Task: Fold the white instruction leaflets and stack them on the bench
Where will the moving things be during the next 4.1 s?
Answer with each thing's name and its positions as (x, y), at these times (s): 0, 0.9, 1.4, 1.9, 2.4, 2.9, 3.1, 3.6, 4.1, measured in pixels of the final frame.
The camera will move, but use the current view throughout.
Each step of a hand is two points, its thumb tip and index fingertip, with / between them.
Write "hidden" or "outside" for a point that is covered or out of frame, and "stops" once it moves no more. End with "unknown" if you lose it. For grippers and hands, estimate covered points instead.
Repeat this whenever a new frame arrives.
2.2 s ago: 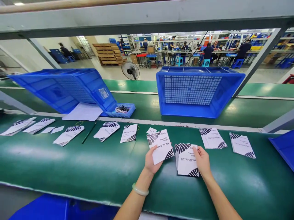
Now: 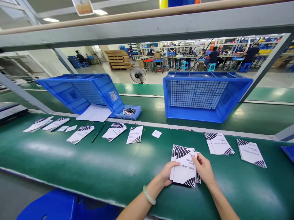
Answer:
stack of white instruction leaflets: (183, 166) (184, 166) (169, 152) (183, 166) (173, 156) (182, 164) (183, 167) (169, 152) (183, 166)
left hand: (180, 164)/(186, 163) (183, 166)/(189, 164) (165, 149)/(174, 146) (180, 162)/(188, 161) (172, 154)/(179, 152) (179, 160)/(186, 160) (180, 162)/(188, 164) (167, 150)/(176, 147) (181, 167)/(190, 163)
right hand: (192, 157)/(193, 160) (192, 157)/(196, 163) (201, 153)/(200, 153) (192, 158)/(195, 163) (199, 155)/(199, 159) (193, 157)/(193, 160) (192, 158)/(196, 163) (200, 153)/(200, 151) (192, 157)/(194, 162)

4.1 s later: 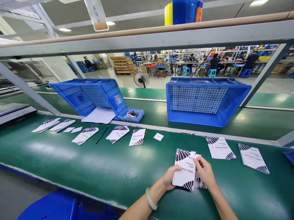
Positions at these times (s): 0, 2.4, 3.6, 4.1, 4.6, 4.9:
stack of white instruction leaflets: (185, 169) (183, 165) (184, 165) (176, 157) (180, 161) (185, 167)
left hand: (183, 169)/(191, 167) (175, 166)/(186, 167) (178, 165)/(187, 165) (174, 160)/(180, 157) (177, 162)/(183, 160) (180, 164)/(187, 164)
right hand: (194, 160)/(195, 166) (193, 159)/(196, 159) (195, 158)/(195, 158) (202, 156)/(201, 154) (196, 157)/(196, 153) (198, 157)/(198, 158)

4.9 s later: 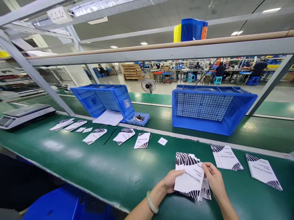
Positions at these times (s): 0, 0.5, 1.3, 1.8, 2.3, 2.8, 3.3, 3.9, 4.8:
stack of white instruction leaflets: (189, 175) (179, 164) (187, 175) (187, 176) (186, 174) (186, 174) (186, 175) (176, 163) (187, 176)
left hand: (184, 171)/(191, 173) (178, 165)/(184, 163) (187, 177)/(191, 175) (185, 182)/(191, 177) (184, 180)/(190, 174) (184, 179)/(191, 172) (185, 172)/(191, 173) (174, 161)/(185, 160) (184, 170)/(192, 175)
right hand: (203, 165)/(203, 167) (202, 165)/(202, 162) (199, 168)/(199, 169) (200, 167)/(200, 170) (198, 170)/(198, 161) (198, 170)/(198, 161) (201, 168)/(200, 167) (207, 164)/(208, 163) (199, 169)/(201, 171)

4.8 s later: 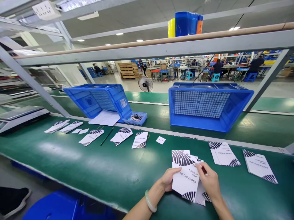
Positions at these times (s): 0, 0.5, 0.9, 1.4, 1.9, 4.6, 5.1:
stack of white instruction leaflets: (185, 174) (176, 162) (184, 174) (173, 158) (187, 172) hidden hidden
pile of white instruction leaflets: (200, 193) (200, 193) (200, 193) (200, 193) (200, 193) (181, 198) (176, 191)
left hand: (181, 168)/(189, 172) (175, 161)/(180, 160) (183, 168)/(187, 166) (171, 155)/(173, 153) (182, 163)/(188, 168) unknown
right hand: (197, 166)/(199, 169) (203, 162)/(204, 159) (195, 165)/(195, 168) (200, 164)/(199, 164) (197, 165)/(196, 164) (191, 167)/(194, 157) (185, 166)/(190, 154)

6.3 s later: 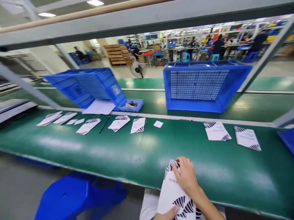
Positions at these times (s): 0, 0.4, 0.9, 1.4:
pile of white instruction leaflets: (177, 194) (176, 163) (180, 167) (182, 163)
left hand: (176, 206)/(178, 194) (167, 171)/(170, 169) (171, 169)/(167, 159) (171, 166)/(173, 163)
right hand: (174, 165)/(177, 162) (191, 157)/(191, 153) (194, 164)/(194, 158) (194, 164)/(196, 157)

